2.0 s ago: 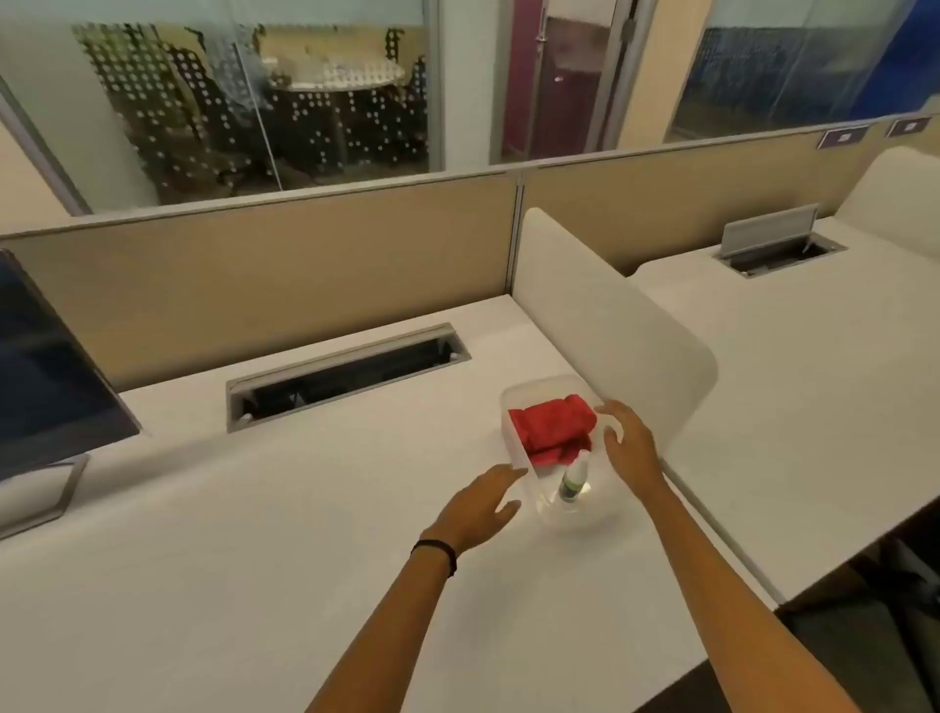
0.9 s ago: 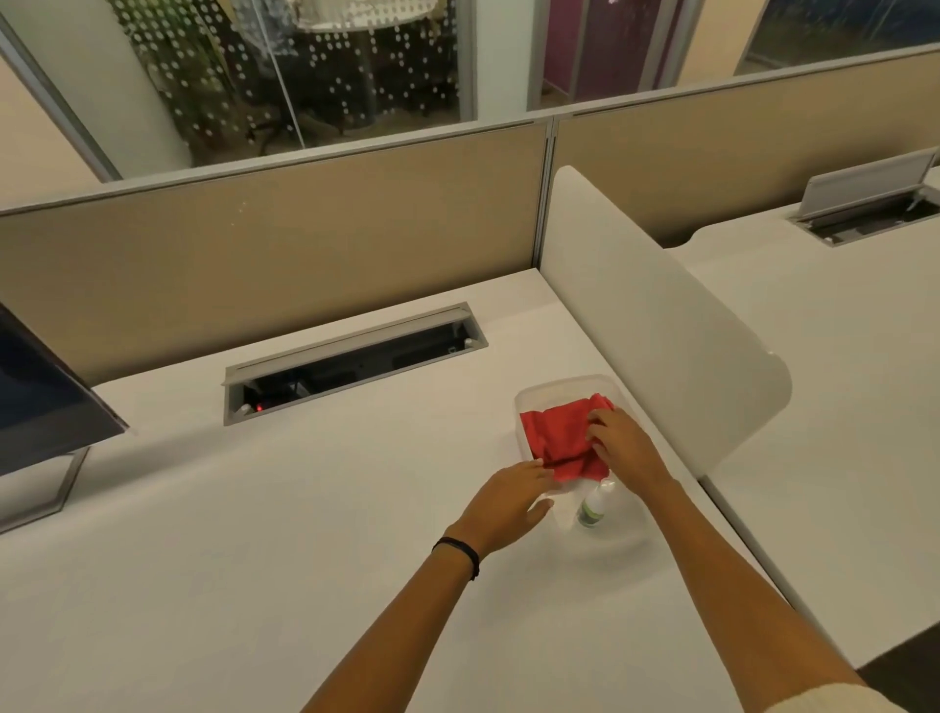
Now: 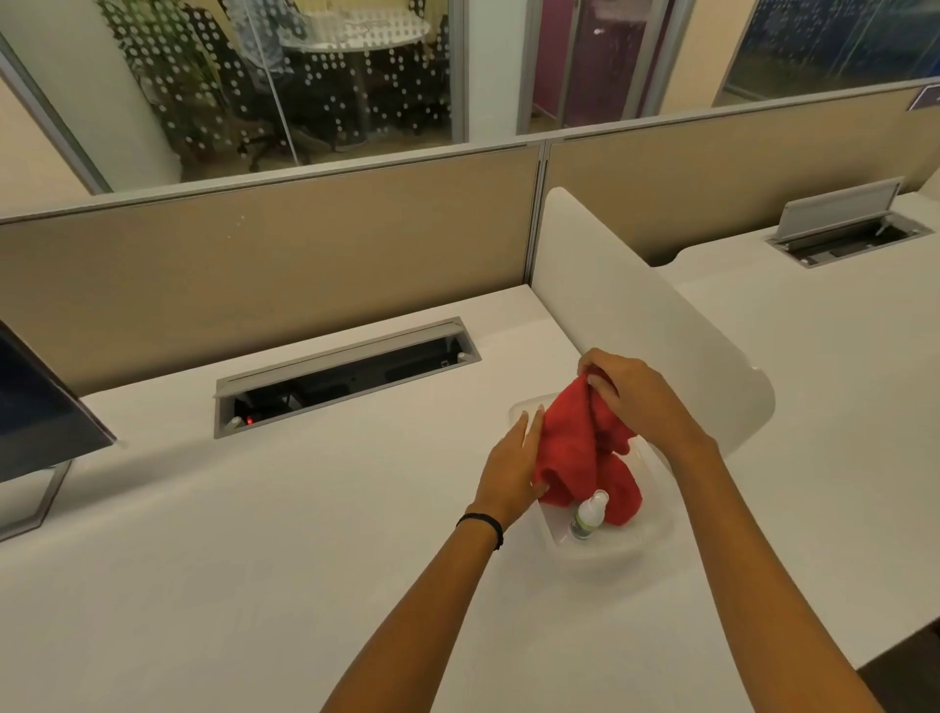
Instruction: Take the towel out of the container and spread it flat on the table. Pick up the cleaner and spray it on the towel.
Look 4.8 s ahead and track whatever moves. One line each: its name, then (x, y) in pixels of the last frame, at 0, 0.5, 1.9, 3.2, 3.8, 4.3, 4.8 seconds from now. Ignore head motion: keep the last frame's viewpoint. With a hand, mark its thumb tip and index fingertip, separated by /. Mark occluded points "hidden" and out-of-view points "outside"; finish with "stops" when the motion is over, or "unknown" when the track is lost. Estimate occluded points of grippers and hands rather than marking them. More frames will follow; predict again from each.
red towel: (582, 445) (601, 453) (458, 452) (446, 629) (441, 612) stops
left hand: (557, 479)/(539, 406) (577, 463)/(570, 456) (426, 380)/(423, 377) (363, 587)/(370, 582) (353, 565)/(357, 548) (447, 603)/(438, 542) (442, 607)/(433, 556)
right hand: (592, 372)/(583, 376) (597, 382)/(587, 385) (515, 412)/(507, 402) (452, 551)/(460, 549) (450, 502)/(444, 506) (590, 481)/(573, 465) (578, 516)/(599, 491)

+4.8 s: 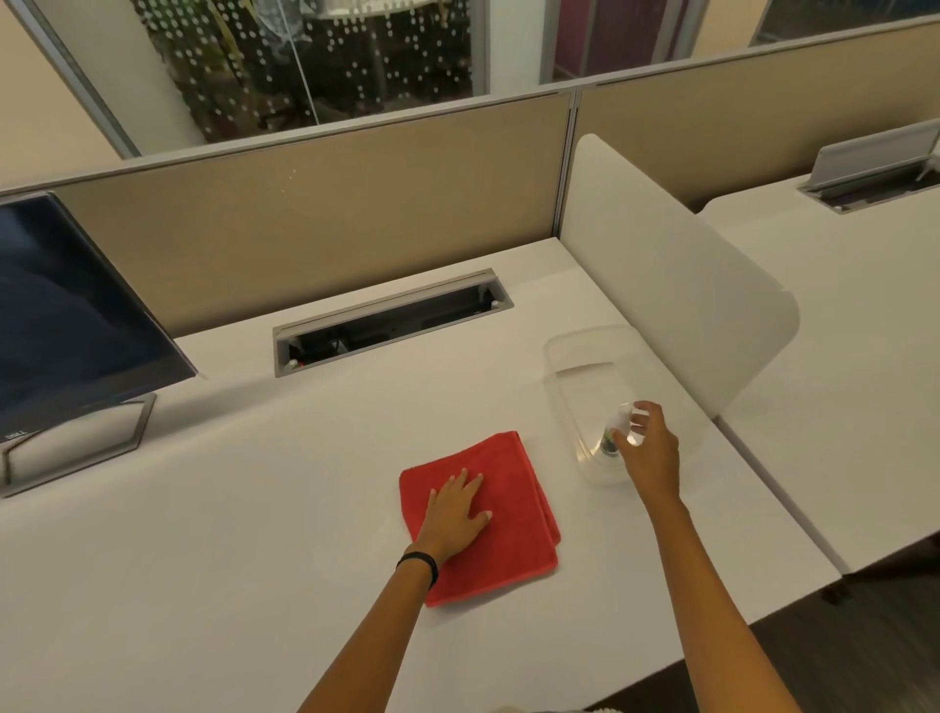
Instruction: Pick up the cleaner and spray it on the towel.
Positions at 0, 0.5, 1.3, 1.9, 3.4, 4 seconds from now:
small white spray bottle with green label: (618, 431) (620, 425) (569, 446) (553, 460) (534, 475) (531, 521)
small clear bottle cap: (630, 412) (631, 400) (573, 399) (541, 389) (388, 476) hidden
left hand: (490, 509)/(479, 469) (531, 449)/(530, 420) (582, 396)/(590, 381) (539, 392)/(543, 389) (395, 478)/(393, 470) (388, 499)/(388, 476)
right hand: (611, 429)/(631, 408) (616, 412)/(624, 406) (558, 426)/(575, 397) (535, 444)/(529, 445) (533, 438)/(535, 414) (514, 486)/(519, 454)

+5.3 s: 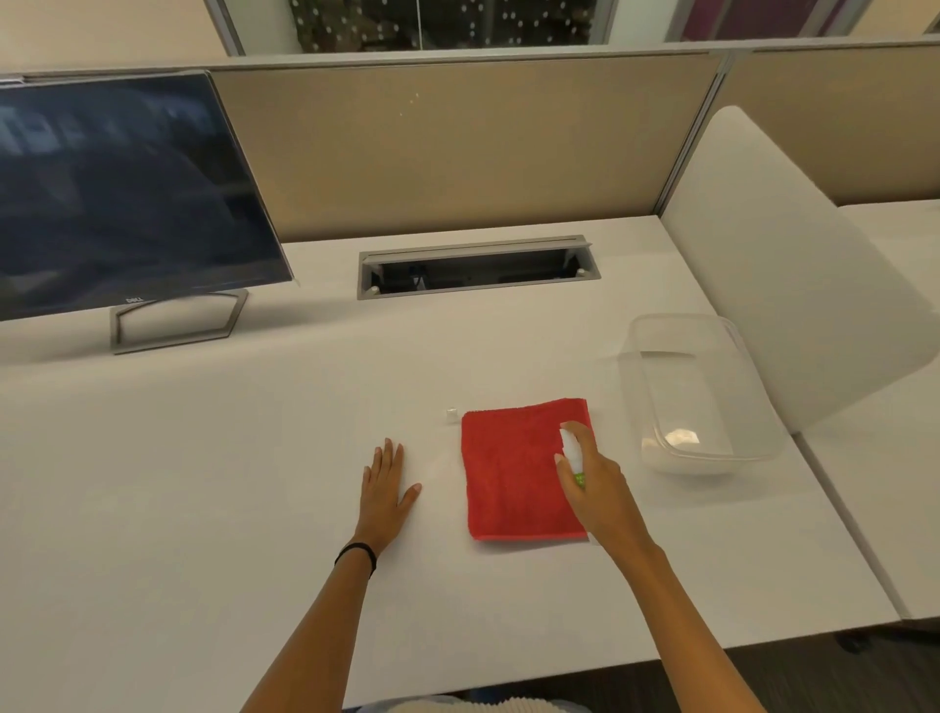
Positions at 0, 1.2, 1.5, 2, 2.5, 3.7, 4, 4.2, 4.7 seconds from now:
small white spray bottle with green label: (574, 460) (600, 494) (619, 479) (598, 460) (594, 446) (551, 353) stops
small clear bottle cap: (452, 416) (452, 416) (452, 416) (452, 416) (452, 416) (496, 382) stops
left hand: (415, 480)/(391, 442) (415, 479)/(392, 442) (415, 479)/(392, 442) (415, 479)/(391, 442) (421, 448)/(407, 416) (499, 383)/(501, 376) (498, 381)/(501, 369) (483, 376)/(485, 365) (466, 415)/(458, 408)
right hand: (557, 453)/(557, 429) (578, 486)/(587, 461) (594, 461)/(608, 446) (576, 446)/(584, 426) (587, 391)/(590, 376) (547, 336)/(550, 330) (542, 341)/(546, 322) (541, 355)/(555, 321) (582, 427)/(586, 407)

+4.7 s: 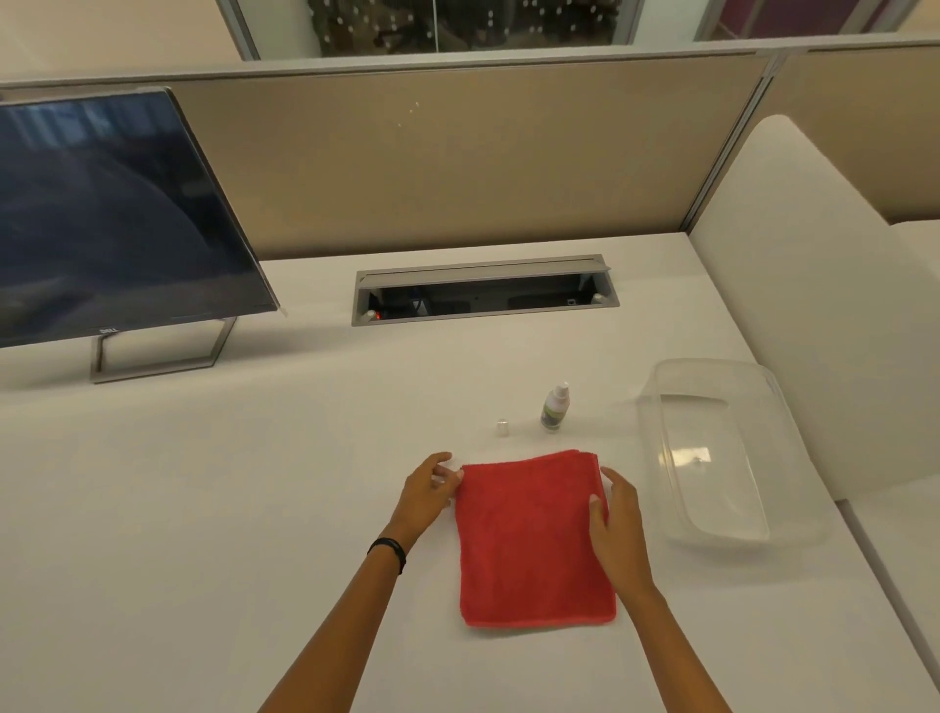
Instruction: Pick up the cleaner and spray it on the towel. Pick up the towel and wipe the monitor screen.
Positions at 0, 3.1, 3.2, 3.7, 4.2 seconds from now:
red towel: (533, 540) outside outside outside outside
left hand: (462, 470)/(455, 458) outside outside outside outside
right hand: (592, 492)/(598, 467) outside outside outside outside

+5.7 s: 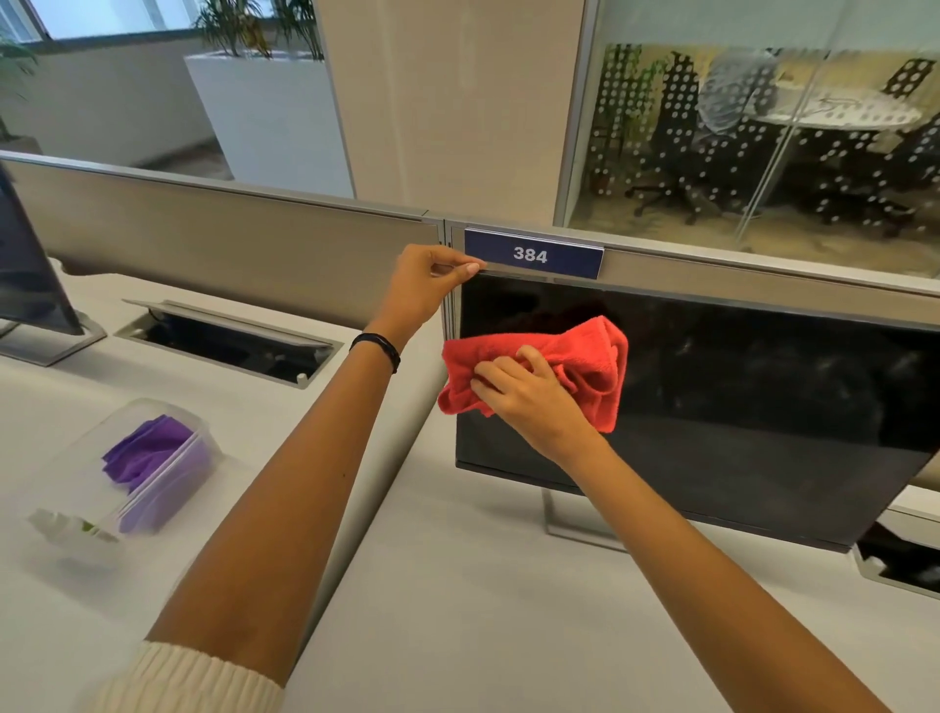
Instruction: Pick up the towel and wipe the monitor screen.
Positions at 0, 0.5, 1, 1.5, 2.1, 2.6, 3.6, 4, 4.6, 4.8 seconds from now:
red towel: (540, 373) (552, 352) (573, 340) (576, 381) (610, 357) (614, 350) (650, 380) (715, 351) (711, 367) (758, 342)
left hand: (475, 263)/(479, 258) (478, 263)/(478, 259) (477, 264)/(478, 258) (478, 264)/(479, 258) (478, 263)/(479, 258) (479, 262)/(481, 257) (545, 267)/(544, 261) stops
right hand: (500, 403)/(483, 389) (512, 367)/(500, 365) (542, 333)/(533, 341) (554, 413)/(528, 395) (582, 374)/(552, 350) (596, 360)/(586, 325) (614, 388)/(591, 369) (684, 347)/(657, 332) (686, 372)/(660, 348) (731, 346)/(704, 321)

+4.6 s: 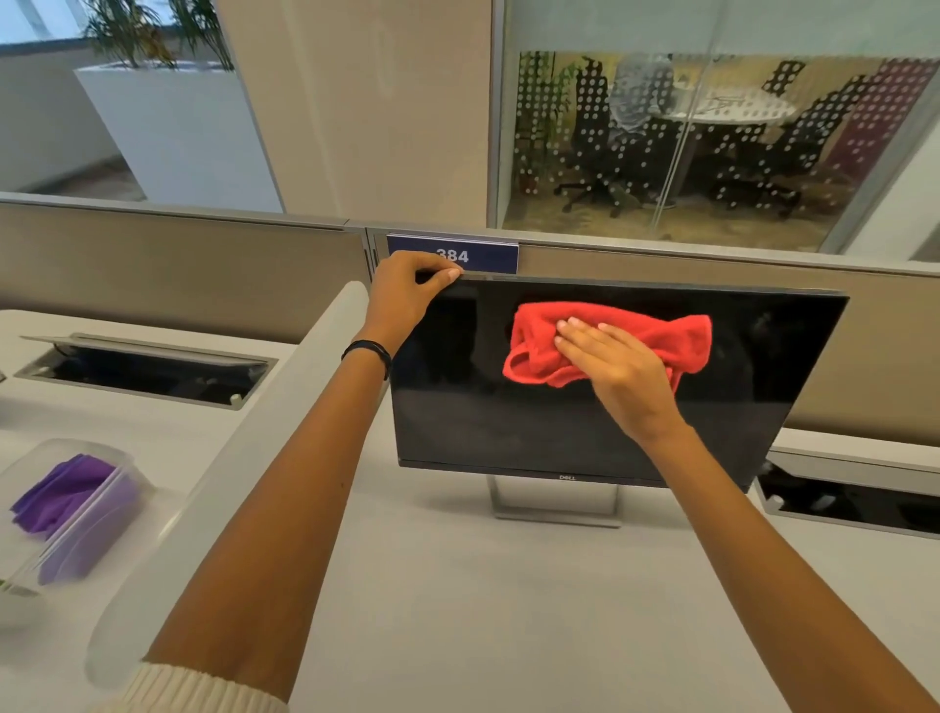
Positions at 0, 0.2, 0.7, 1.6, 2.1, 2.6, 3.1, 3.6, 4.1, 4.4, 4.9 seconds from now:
red towel: (608, 343) (642, 316) (635, 356) (710, 334) (682, 367) (696, 398) (766, 350) (751, 370) (724, 420) (747, 398) (644, 448)
left hand: (454, 268)/(453, 259) (455, 270)/(454, 260) (454, 269)/(452, 262) (497, 271)/(497, 264) (557, 277)/(557, 272) (555, 276)/(556, 271) (555, 276)/(556, 270) (555, 277)/(556, 271) (554, 277)/(555, 271) (536, 277)/(540, 268) (455, 275)/(459, 264)
right hand: (589, 350)/(564, 330) (621, 322)/(597, 303) (623, 355)/(595, 341) (696, 343)/(681, 308) (671, 384)/(652, 350) (666, 415)/(663, 387) (751, 361)/(758, 327) (757, 398)/(747, 353) (706, 444)/(703, 403) (745, 412)/(767, 374) (637, 460)/(645, 422)

